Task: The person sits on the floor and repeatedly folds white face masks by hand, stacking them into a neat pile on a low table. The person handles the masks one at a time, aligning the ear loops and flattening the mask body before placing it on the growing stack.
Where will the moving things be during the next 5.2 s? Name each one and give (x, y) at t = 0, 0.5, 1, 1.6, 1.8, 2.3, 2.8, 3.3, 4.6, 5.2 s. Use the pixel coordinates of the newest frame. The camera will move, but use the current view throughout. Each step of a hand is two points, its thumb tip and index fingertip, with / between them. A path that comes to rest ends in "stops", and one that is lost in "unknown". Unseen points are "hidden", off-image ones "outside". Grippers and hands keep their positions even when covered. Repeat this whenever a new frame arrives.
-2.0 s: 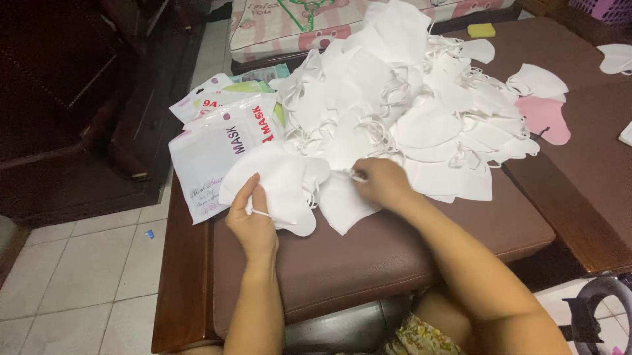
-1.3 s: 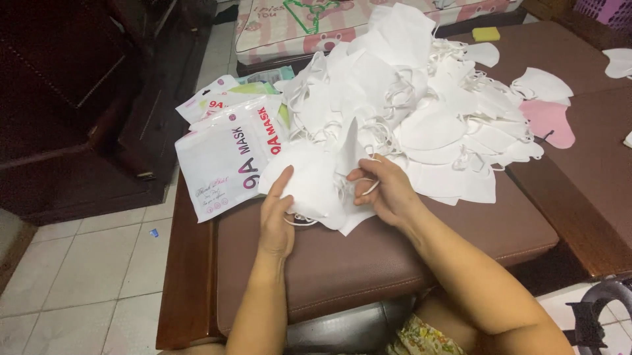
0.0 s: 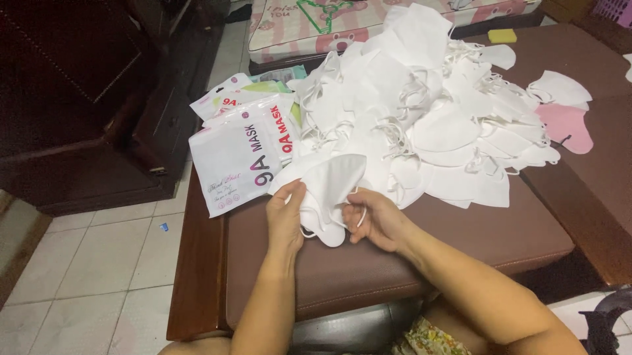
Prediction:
stack of white face masks: (316, 197) (331, 202) (303, 183) (288, 180) (289, 181) (295, 183) (296, 184) (294, 183) (288, 182) (323, 202)
white face mask: hidden hidden (365, 182) (363, 182) (364, 187) (364, 187) (363, 186) (382, 134) hidden hidden
white face mask: hidden hidden hidden hidden hidden hidden hidden (366, 175) (361, 170) (347, 203)
left hand: (303, 184)/(301, 182) (319, 183)/(318, 184) (288, 182)/(275, 170) (274, 187)/(269, 174) (275, 186)/(271, 174) (280, 187)/(279, 175) (281, 187)/(279, 175) (281, 187)/(279, 175) (264, 177)/(261, 173) (310, 185)/(310, 184)
right hand: (349, 196)/(343, 206) (354, 190)/(352, 189) (378, 178)/(381, 156) (385, 192)/(381, 180) (375, 183)/(378, 174) (371, 192)/(376, 161) (370, 193)/(366, 159) (406, 141)/(407, 134) (368, 186)/(367, 181) (364, 176)/(358, 180)

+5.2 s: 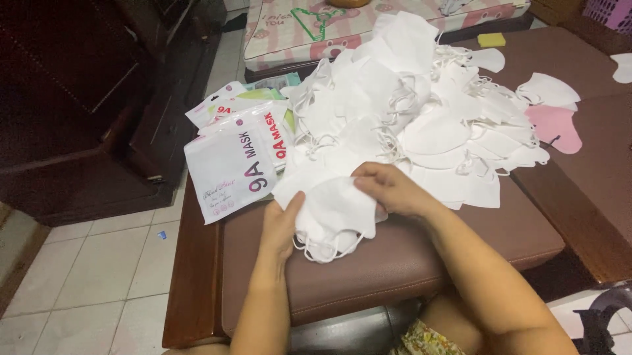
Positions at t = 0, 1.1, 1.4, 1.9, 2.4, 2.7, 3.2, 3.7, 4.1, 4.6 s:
stack of white face masks: (318, 207) (295, 193) (291, 192) (311, 206) (309, 203) (323, 210) (281, 197) (293, 199) (299, 207) (299, 196)
white face mask: hidden (358, 196) (352, 169) (337, 193) (340, 195) (325, 203) hidden hidden hidden hidden
white face mask: hidden hidden hidden hidden hidden hidden (352, 187) (360, 162) (342, 191) hidden
left hand: (304, 190)/(304, 189) (270, 181)/(269, 178) (269, 182)/(265, 179) (296, 184)/(298, 185) (285, 177)/(301, 189) (282, 179)/(304, 187) (253, 176)/(269, 168) (269, 180)/(270, 177) (288, 183)/(287, 184) (271, 180)/(272, 176)
right hand: (357, 180)/(352, 184) (359, 194)/(355, 186) (376, 160)/(370, 153) (360, 168)/(351, 168) (364, 163)/(354, 164) (353, 179)/(347, 179) (357, 200)/(351, 174) (384, 151)/(381, 144) (367, 167)/(362, 165) (355, 176)/(355, 161)

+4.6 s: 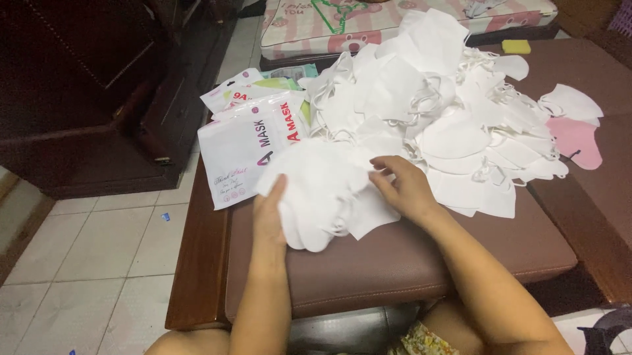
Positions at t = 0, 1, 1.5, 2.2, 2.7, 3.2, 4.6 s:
stack of white face masks: (314, 190) (313, 194) (312, 188) (300, 185) (311, 188) (327, 198) (333, 204)
white face mask: (373, 212) (360, 182) (324, 183) hidden hidden hidden hidden
white face mask: hidden hidden hidden (376, 189) (382, 167) (337, 198) hidden
left hand: (288, 172)/(289, 169) (311, 177)/(305, 176) (304, 177)/(294, 172) (274, 169)/(276, 163) (304, 175)/(295, 171) (319, 181)/(311, 177) (335, 186)/(327, 176)
right hand: (371, 175)/(372, 160) (367, 176)/(368, 162) (366, 170)/(362, 170) (380, 176)/(387, 169) (399, 162)/(401, 154) (338, 204)/(337, 195) (335, 208)/(335, 161)

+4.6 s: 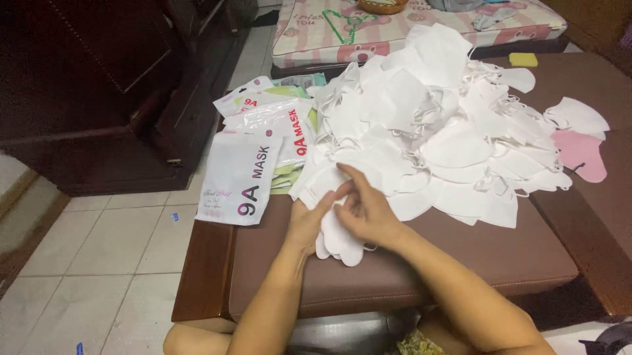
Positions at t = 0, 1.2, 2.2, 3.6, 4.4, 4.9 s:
stack of white face masks: (336, 207) (298, 178) (333, 193) (295, 179) (341, 202) (310, 185)
white face mask: hidden hidden hidden (371, 177) (345, 207) hidden
left hand: (338, 190)/(331, 180) (279, 173)/(279, 167) (309, 170)/(309, 173) (272, 162)/(274, 163) (336, 185)/(335, 189) (289, 153)/(294, 163)
right hand: (338, 211)/(339, 165) (349, 188)/(356, 175) (376, 166)/(376, 160) (398, 166)/(399, 160) (355, 200)/(353, 174) (377, 171)/(377, 157)

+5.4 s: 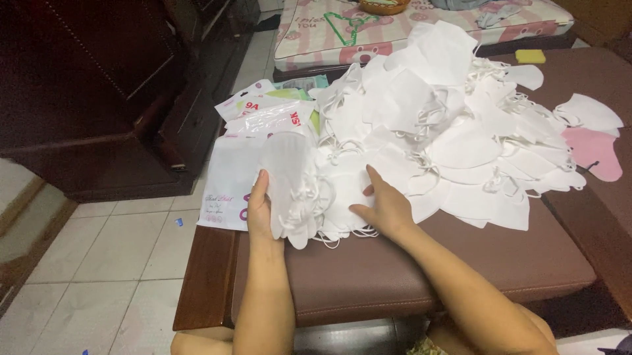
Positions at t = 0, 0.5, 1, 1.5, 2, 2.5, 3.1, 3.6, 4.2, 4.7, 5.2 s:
stack of white face masks: (293, 187) (300, 184) (330, 196) (294, 189) (295, 186) (330, 195) (285, 191) (281, 190) (316, 192) (327, 195) (292, 185)
white face mask: (352, 195) (375, 151) (337, 193) hidden hidden hidden hidden hidden hidden hidden hidden
white face mask: hidden hidden hidden (350, 201) (355, 194) (349, 182) hidden hidden hidden hidden hidden
white face mask: hidden hidden hidden hidden hidden hidden (338, 209) (337, 207) (375, 155) (334, 191) hidden
left hand: (266, 168)/(274, 157) (275, 173)/(276, 173) (319, 175)/(316, 179) (267, 167)/(269, 160) (270, 166)/(270, 164) (317, 175)/(319, 186) (253, 165)/(257, 165) (251, 166)/(255, 162) (298, 176)/(294, 173) (311, 176)/(305, 175) (265, 172)/(261, 168)
right hand: (354, 209)/(371, 170) (394, 163)/(403, 152) (354, 192)/(364, 173) (365, 209)/(372, 180) (367, 194)/(371, 187) (345, 205)/(346, 195) (355, 190)/(357, 183) (351, 210)/(357, 190) (402, 160)/(403, 157) (361, 185)/(365, 181) (363, 205)/(372, 182)

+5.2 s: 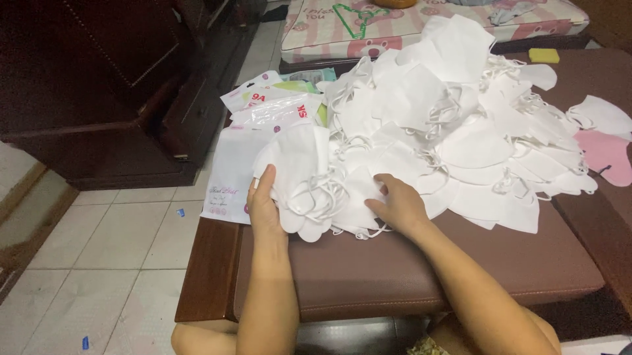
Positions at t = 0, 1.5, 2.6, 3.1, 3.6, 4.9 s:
stack of white face masks: (299, 179) (296, 177) (312, 183) (300, 178) (321, 185) (327, 194)
white face mask: hidden hidden (361, 206) (361, 206) (401, 157) hidden
left hand: (273, 165)/(268, 161) (269, 162)/(270, 157) (292, 159)/(288, 159) (272, 161)/(272, 161) (307, 165)/(302, 166) (311, 168)/(307, 161)
right hand: (370, 202)/(380, 178) (366, 205)/(378, 175) (373, 178)/(378, 167) (368, 202)/(378, 177) (433, 148)/(435, 149) (398, 181)/(411, 154)

